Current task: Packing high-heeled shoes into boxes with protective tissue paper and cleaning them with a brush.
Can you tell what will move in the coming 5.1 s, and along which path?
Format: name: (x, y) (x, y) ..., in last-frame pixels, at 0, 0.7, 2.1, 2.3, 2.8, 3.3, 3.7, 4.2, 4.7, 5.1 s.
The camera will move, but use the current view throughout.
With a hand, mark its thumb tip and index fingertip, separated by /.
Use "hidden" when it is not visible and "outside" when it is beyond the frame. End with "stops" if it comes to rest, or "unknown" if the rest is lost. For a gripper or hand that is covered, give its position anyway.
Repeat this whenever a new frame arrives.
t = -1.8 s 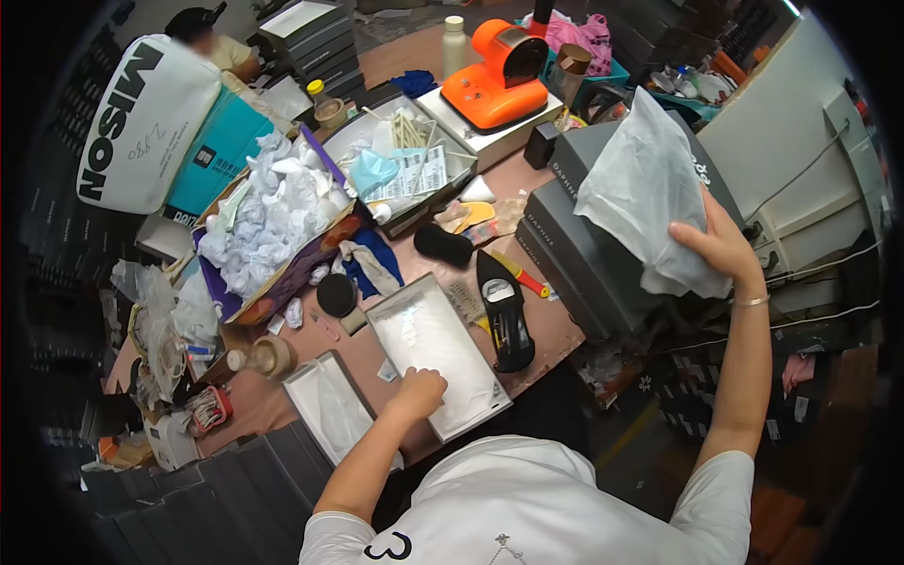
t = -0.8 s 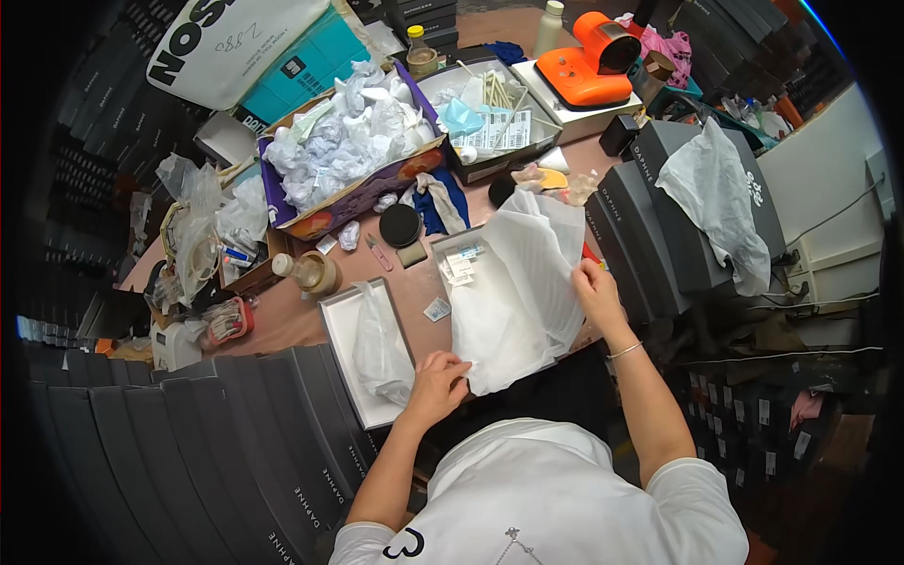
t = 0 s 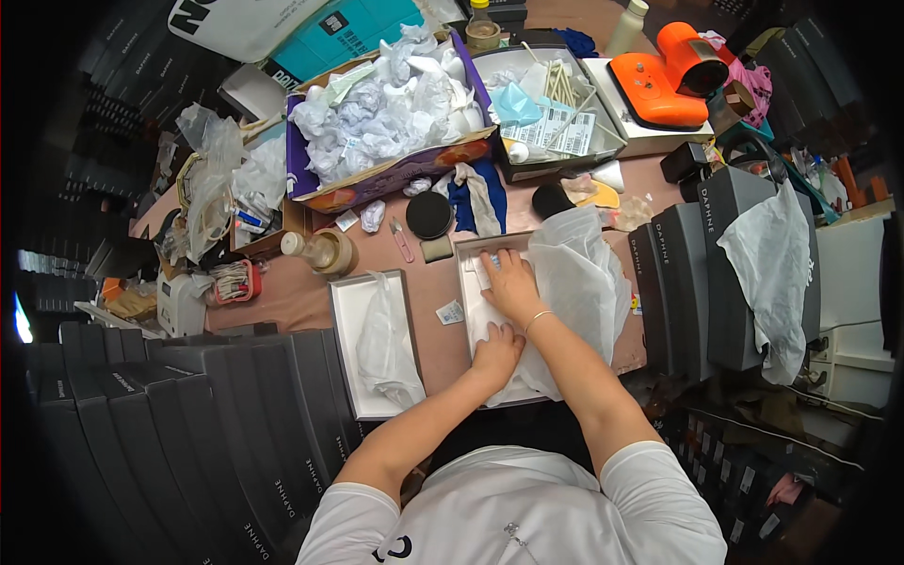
white tissue paper sheet: (565, 297) (517, 350) (525, 300) (541, 298) (555, 300) (483, 317) (494, 311) (531, 297) (482, 318) (479, 329)
grey shoebox base with white interior: (506, 319) (506, 319) (506, 319) (506, 319) (506, 319) (506, 319) (506, 319) (506, 319) (490, 325) (487, 331)
white paper tag: hidden hidden (573, 272) hidden hidden hidden hidden hidden (487, 338) (487, 338)
left hand: (511, 355)/(512, 342) (431, 378)/(433, 356) (414, 294)/(395, 275) (462, 350)/(415, 311) (507, 371)/(461, 329) (369, 328)/(374, 324) (425, 351)/(403, 314) (464, 343)/(457, 326) (452, 343)/(442, 324) (407, 345)/(403, 328)
right hand: (482, 304)/(481, 258) (483, 270)/(472, 252) (568, 306)/(563, 284) (504, 322)/(508, 290) (490, 345)/(483, 313) (496, 362)/(486, 311) (482, 372)/(481, 314) (468, 343)/(484, 290) (517, 326)/(536, 307) (568, 355)/(590, 323)

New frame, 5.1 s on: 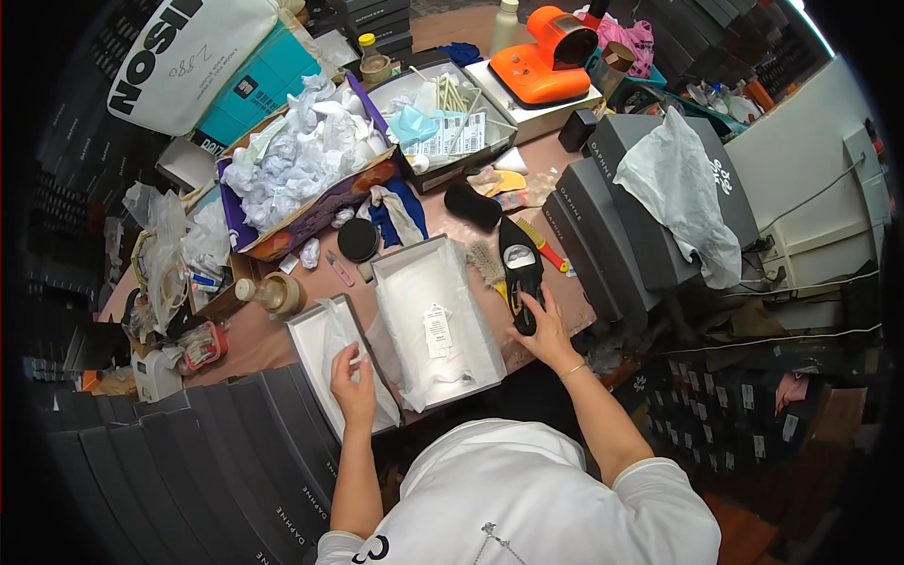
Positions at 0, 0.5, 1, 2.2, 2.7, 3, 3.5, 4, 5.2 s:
shoe wrapped in white bag: (678, 191) (678, 191) (678, 191) (678, 191) (678, 191) (678, 191) (678, 191) (678, 191) (485, 344)
black high-heeled shoe: (521, 274) (470, 328) (456, 329) (454, 376) (468, 358) (498, 341) (496, 285) (526, 275) hidden
white translucent shoe bag: (347, 353) (347, 353) (334, 363) (358, 326) (385, 327) (476, 289) (512, 317) (535, 273) (456, 293)
left hand: (364, 357)/(357, 343) (325, 313)/(305, 301) (315, 388)/(313, 383) (390, 369)/(383, 348) (455, 393)/(457, 372) (495, 398)/(508, 386) (531, 441)/(553, 433) (535, 396)/(549, 364) (506, 390)/(504, 362)
right hand: (514, 330)/(525, 294) (562, 337)/(538, 305) (551, 312)/(502, 319) (528, 336)/(480, 350) (471, 370)/(460, 356) (489, 357)/(479, 338) (504, 339)/(511, 298) (521, 336)/(521, 309) (496, 399)/(495, 349)

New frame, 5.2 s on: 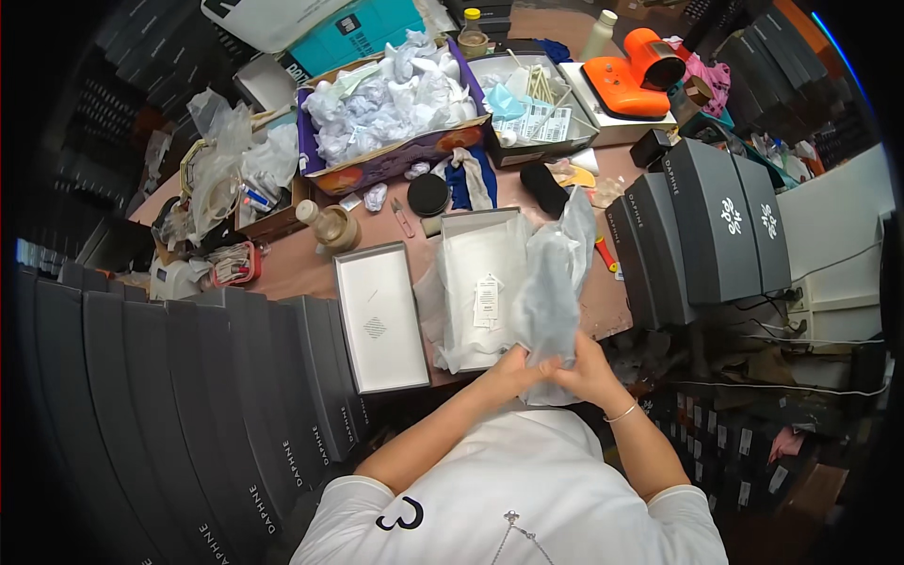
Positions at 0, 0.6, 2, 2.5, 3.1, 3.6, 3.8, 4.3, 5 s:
shoe wrapped in white bag: (545, 314) (478, 296) (466, 327) hidden hidden hidden hidden hidden hidden
white translucent shoe bag: (573, 237) (573, 237) (616, 250) (517, 273) (470, 298) (457, 301) (451, 297) (479, 296) hidden
white tissue paper sheet: (473, 297) (458, 306) (483, 301) (452, 277) (452, 277) (507, 270) (500, 281) (469, 291) hidden
grey shoebox base with white interior: (484, 290) (484, 290) (484, 290) (484, 290) (484, 290) (484, 290) (484, 290) (484, 290) (467, 309)
grey shoebox lid with white markings: (381, 318) (381, 318) (381, 318) (381, 318) (381, 318) (381, 318) (381, 318) (382, 315) (511, 306)
left hand: (556, 363)/(553, 338) (433, 333)/(443, 334) (493, 347)/(472, 328) (486, 315)/(491, 291) (463, 291)/(432, 274) (489, 301)/(477, 293) (491, 297)/(485, 289) (431, 359)/(422, 351) (457, 354)/(440, 326)
right hand: (542, 370)/(551, 322) (482, 328)/(482, 291) (626, 222)/(613, 201) (498, 407)/(473, 410) (481, 336)/(499, 299) (510, 326)/(509, 325) (509, 359)/(512, 352) (471, 342)/(460, 301) (531, 308)/(539, 289)

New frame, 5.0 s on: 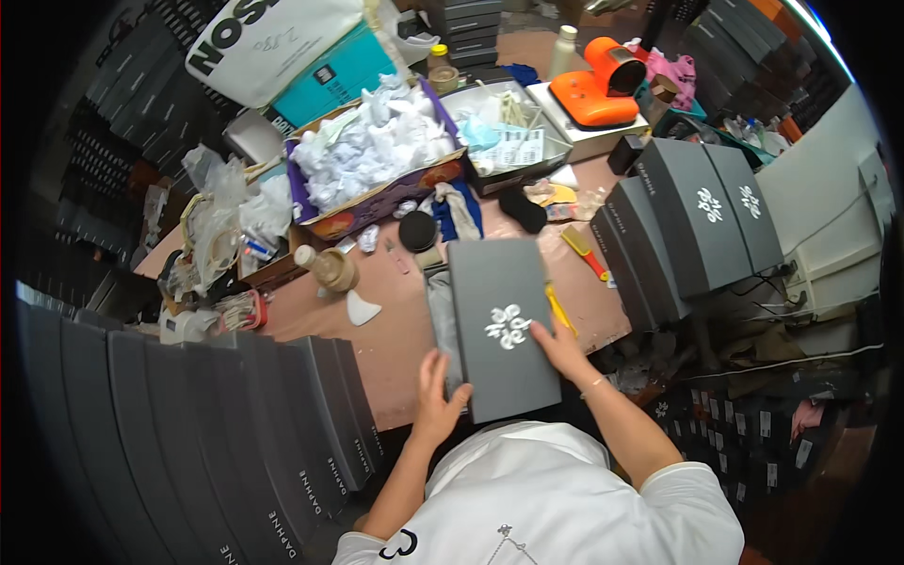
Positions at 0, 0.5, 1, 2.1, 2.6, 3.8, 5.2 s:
grey shoebox base with white interior: (459, 336) (492, 332) hidden hidden hidden hidden hidden
grey shoebox lid with white markings: (503, 328) (492, 318) (727, 193) stops
grey DAPHNE shoebox lid: hidden hidden hidden hidden (462, 332) (451, 348) (433, 341)
yellow insole-shaped wiping pad: hidden hidden hidden hidden (559, 222) (560, 200) (329, 295)
left hand: (458, 381)/(438, 357) (446, 331)/(460, 327) (551, 372)/(550, 329) (472, 366)/(449, 301) (415, 345)/(429, 344) (421, 362)/(388, 356) (509, 399)/(495, 359)
right hand: (523, 327)/(528, 308) (519, 333)/(536, 292) (736, 184)/(731, 160) unknown

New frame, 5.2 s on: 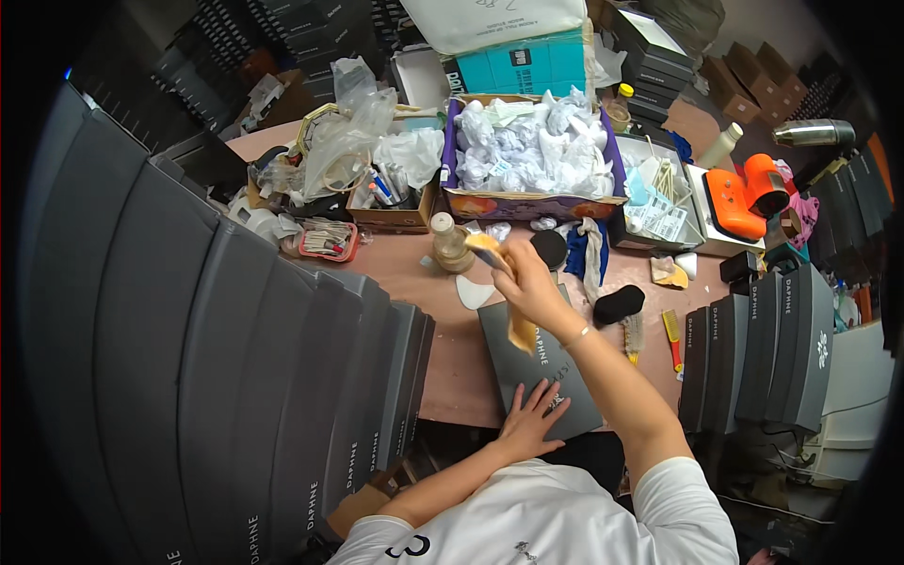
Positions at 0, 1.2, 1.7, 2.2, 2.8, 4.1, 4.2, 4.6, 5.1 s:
yellow insole-shaped wiping pad: (506, 290) (440, 210) (584, 407) (571, 358) (576, 402) (575, 418) (572, 399) (554, 435) (562, 404)
left hand: (560, 441)/(567, 400) (549, 445)/(550, 405) (530, 420)/(502, 374) (533, 419)/(502, 372) (540, 385)/(550, 350) (553, 396)/(562, 368) (554, 384)/(563, 355) (533, 427)/(541, 395) (540, 400)/(547, 368)
right hand: (498, 271)/(500, 251) (433, 232)/(434, 213) (558, 374)/(559, 364) (564, 367)/(563, 361) (560, 362)/(563, 357) (564, 390)/(566, 366) (562, 382)/(564, 358) (542, 418)/(544, 392) (550, 394)/(548, 373)

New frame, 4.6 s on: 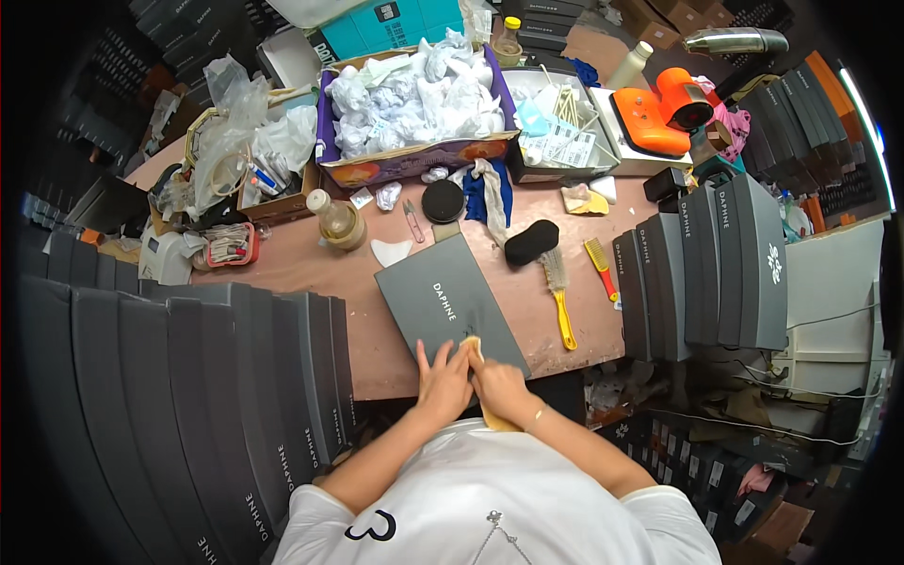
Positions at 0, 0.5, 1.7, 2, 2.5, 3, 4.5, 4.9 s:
grey DAPHNE shoebox lid: (451, 318) (451, 318) (451, 318) (451, 318) (485, 313) (358, 315) (389, 322) (389, 322)
yellow insole-shaped wiping pad: (486, 388) (488, 353) (495, 375) (504, 336) (585, 287) stops
pink high-heeled shoe: hidden hidden hidden hidden hidden (454, 312) (464, 365) (461, 366)
left hand: (466, 382)/(466, 348) (466, 352)/(465, 319) (466, 368)/(464, 332) (438, 320)/(415, 291) (440, 334)/(435, 328) (379, 354)/(340, 314) (428, 352)/(481, 362) (420, 351)/(468, 352)
right hand: (472, 371)/(467, 344) (476, 344)/(469, 322) (476, 358)/(467, 333) (491, 311)/(481, 290) (529, 331)/(531, 336) (481, 347)/(494, 305) (463, 370)/(460, 362) (460, 377)/(451, 357)

